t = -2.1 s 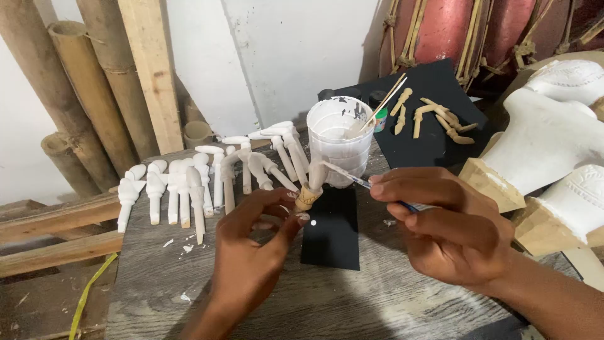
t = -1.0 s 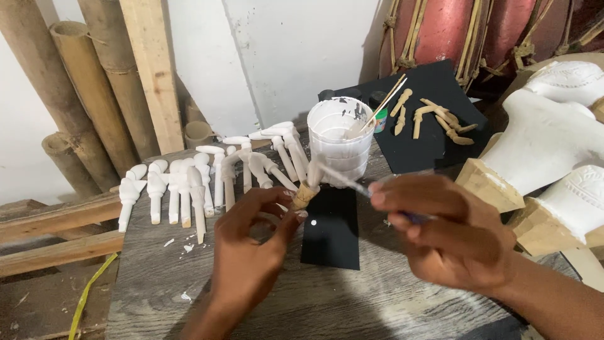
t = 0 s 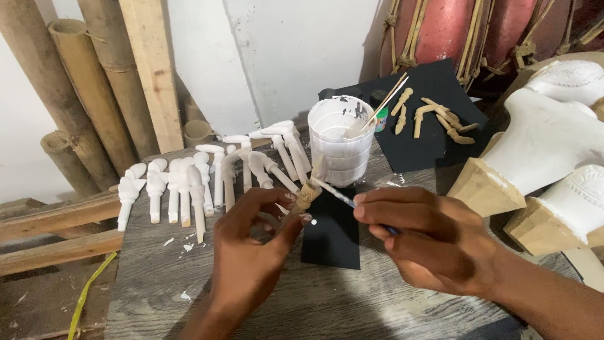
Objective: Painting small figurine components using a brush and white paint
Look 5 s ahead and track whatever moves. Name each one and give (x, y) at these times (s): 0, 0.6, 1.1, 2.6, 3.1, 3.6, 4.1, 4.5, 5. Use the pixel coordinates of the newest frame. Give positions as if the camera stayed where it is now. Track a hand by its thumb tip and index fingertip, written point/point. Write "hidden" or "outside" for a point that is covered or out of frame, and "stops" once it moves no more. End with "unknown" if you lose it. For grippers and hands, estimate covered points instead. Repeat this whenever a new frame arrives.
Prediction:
carved wooden figurine limb: (306, 196) (302, 197) (300, 197) (298, 197) (302, 199) (297, 195) stops
thin blue-handled paintbrush: (356, 205) (349, 217) (353, 217) (346, 220) (350, 210) (356, 215) (346, 216) (350, 210) (341, 219)
left hand: (302, 214)/(293, 205) (300, 217)/(291, 207) (302, 217)/(287, 208) (297, 216)/(289, 217) (298, 216)/(290, 223) (294, 211)/(287, 221) (291, 214)/(289, 224) stops
right hand: (382, 229)/(397, 247) (366, 241)/(387, 254) (372, 245)/(400, 263) (369, 244)/(392, 265) (376, 232)/(390, 242) (386, 240)/(396, 251) (369, 247)/(394, 265) (377, 242)/(401, 256) (357, 250)/(384, 265)

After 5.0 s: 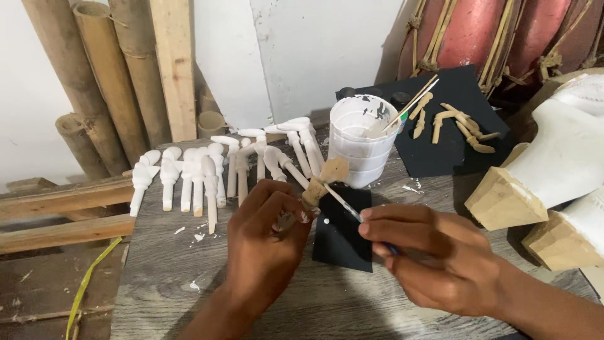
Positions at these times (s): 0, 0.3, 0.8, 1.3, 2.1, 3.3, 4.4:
thin blue-handled paintbrush: (361, 219) (395, 202) (384, 204) (384, 204) (379, 217) (393, 200) (375, 218)
right hand: (377, 251)/(403, 269) (421, 243)/(441, 257) (413, 246)/(422, 257) (408, 244)/(420, 253) (401, 258)/(430, 269) (423, 240)/(438, 250) (401, 245)/(407, 254)

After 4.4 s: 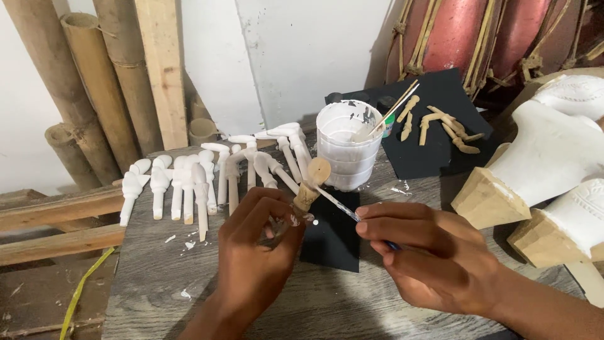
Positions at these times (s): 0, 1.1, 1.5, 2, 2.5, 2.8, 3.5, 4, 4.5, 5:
thin blue-handled paintbrush: (358, 219) (367, 208) (369, 208) (364, 207) (363, 211) (366, 213) (368, 204) (360, 217) (355, 213) (353, 212)
left hand: (299, 217)/(295, 229) (301, 216)/(291, 228) (296, 218)/(296, 224) (291, 211)/(298, 206) (292, 208)/(298, 207) (293, 209)/(300, 204) (308, 221)/(299, 191) (307, 217)/(303, 195) stops
right hand: (383, 245)/(388, 254) (396, 230)/(422, 244) (399, 229)/(421, 239) (388, 232)/(410, 250) (391, 242)/(389, 243) (386, 255)/(401, 257) (390, 237)/(403, 253) (380, 250)/(403, 267) (379, 243)/(398, 259) (379, 233)/(395, 254)

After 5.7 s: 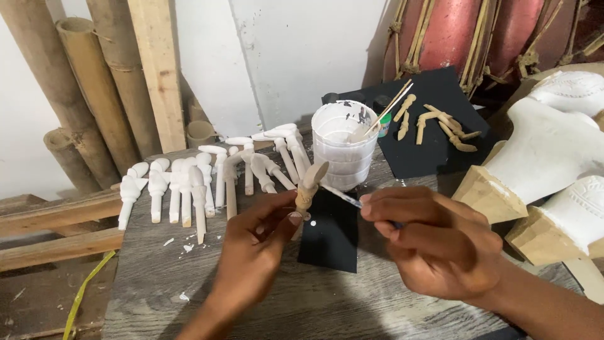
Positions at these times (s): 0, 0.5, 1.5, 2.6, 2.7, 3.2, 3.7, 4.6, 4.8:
carved wooden figurine limb: (304, 198) (300, 196) (302, 193) (294, 200) (294, 199) (293, 200) (295, 199) (293, 197) (289, 197)
thin blue-handled paintbrush: (361, 205) (355, 209) (349, 210) (347, 230) (353, 209) (358, 216) (345, 228) (376, 109) (346, 99)
left hand: (298, 218)/(305, 198) (299, 216)/(297, 194) (300, 219)/(291, 195) (283, 215)/(284, 204) (281, 214)/(283, 204) (278, 212)/(280, 203) (276, 211)/(282, 208) (268, 211)/(278, 205) (267, 209)/(276, 204)
right hand: (386, 224)/(404, 237) (379, 237)/(390, 248) (370, 234)/(387, 244) (368, 258)/(384, 274) (374, 245)/(378, 254) (372, 249)/(373, 259) (353, 270)/(369, 276) (372, 112)/(377, 98) (344, 118)/(341, 116)

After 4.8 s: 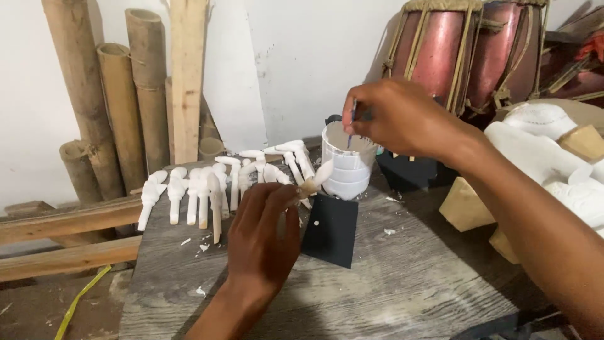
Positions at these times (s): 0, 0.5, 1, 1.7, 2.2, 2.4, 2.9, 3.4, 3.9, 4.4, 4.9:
carved wooden figurine limb: (307, 189) (302, 186) (305, 189) (320, 198) (323, 198) (328, 196) (320, 200) (314, 198) stops
thin blue-handled paintbrush: (353, 115) (342, 112) (402, 108) (411, 171) (394, 183) (387, 173) (380, 180) (358, 203) (358, 202) (373, 191) (368, 200)
left hand: (288, 199)/(297, 194) (289, 203)/(292, 190) (300, 203)/(297, 185) (315, 213)/(327, 202) (316, 211)/(325, 198) (323, 212)/(325, 195) (313, 215)/(316, 200) (310, 209)/(314, 195) (306, 211)/(312, 193) stops
right hand: (351, 130)/(348, 129) (338, 131)/(339, 121) (399, 106)/(416, 91) (431, 174)/(454, 178) (409, 195)/(424, 197) (416, 197)/(416, 200) (407, 203)/(406, 207) (382, 222)/(390, 227) (382, 224)/(383, 228) (390, 221)/(387, 220) (383, 228)/(386, 232)

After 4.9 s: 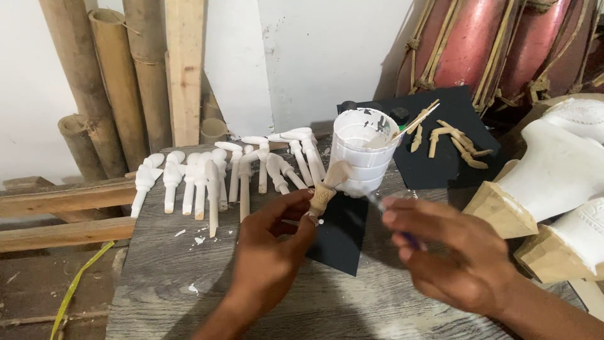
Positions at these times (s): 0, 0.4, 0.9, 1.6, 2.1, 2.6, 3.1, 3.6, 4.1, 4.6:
thin blue-handled paintbrush: (385, 210) (383, 202) (367, 219) (383, 203) (367, 219) (372, 211) (369, 216) (380, 207) (373, 218) (383, 209)
right hand: (401, 245)/(405, 251) (400, 241)/(399, 240) (385, 245)/(394, 257) (394, 234)/(402, 245) (387, 247)/(396, 256) (390, 245)/(395, 247) (389, 246)/(398, 252) (401, 243)/(408, 247) (394, 249)/(403, 258) (404, 243)/(413, 255)

